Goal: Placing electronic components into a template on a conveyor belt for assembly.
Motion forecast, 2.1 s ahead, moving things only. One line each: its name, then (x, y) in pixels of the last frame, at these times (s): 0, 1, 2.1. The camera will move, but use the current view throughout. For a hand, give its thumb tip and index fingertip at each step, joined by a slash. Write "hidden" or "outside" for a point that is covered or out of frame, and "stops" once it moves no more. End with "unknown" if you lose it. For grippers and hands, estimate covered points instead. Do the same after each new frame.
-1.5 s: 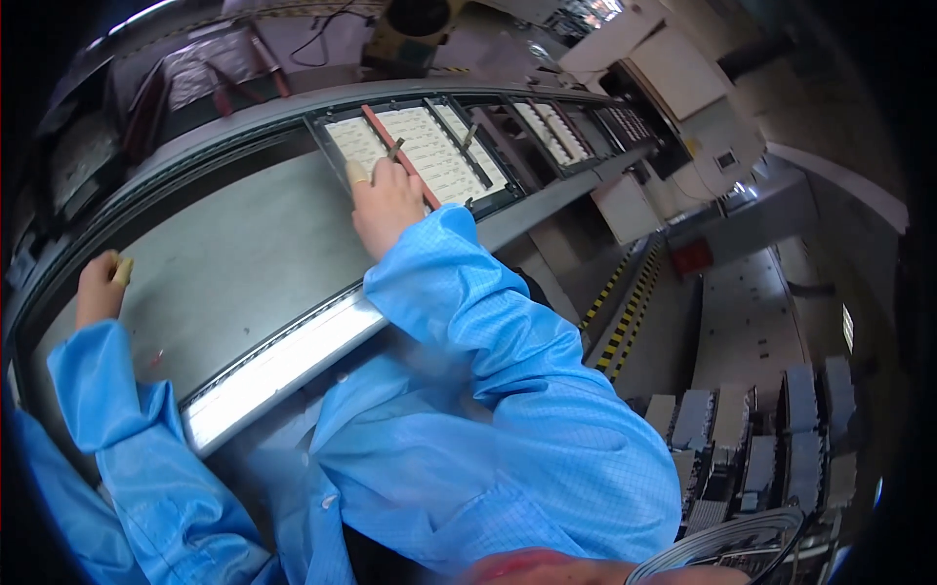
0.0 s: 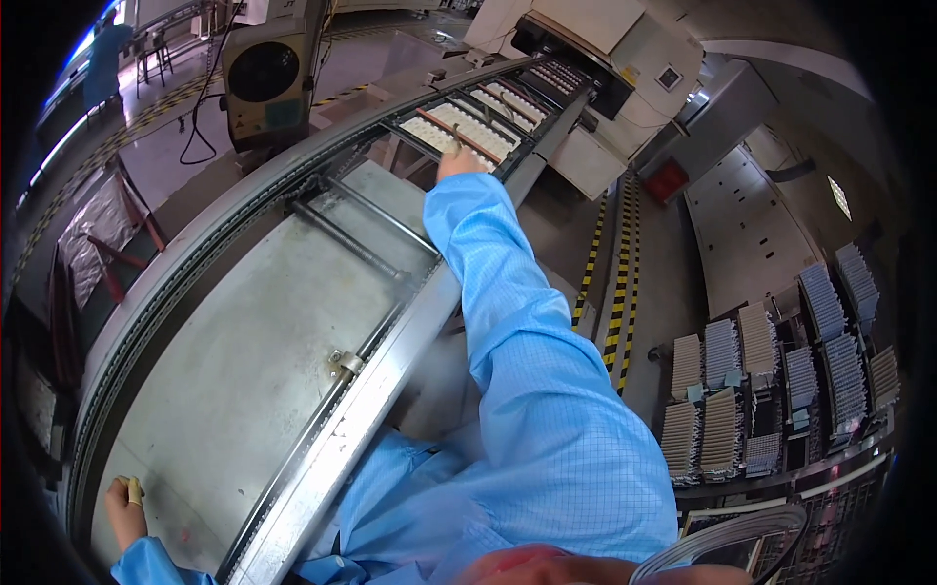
left hand: (130, 481)/(133, 498) (127, 479)/(129, 492) (128, 524)/(129, 534)
right hand: (437, 166)/(452, 147) (256, 380)/(233, 350) (475, 162)/(496, 142)

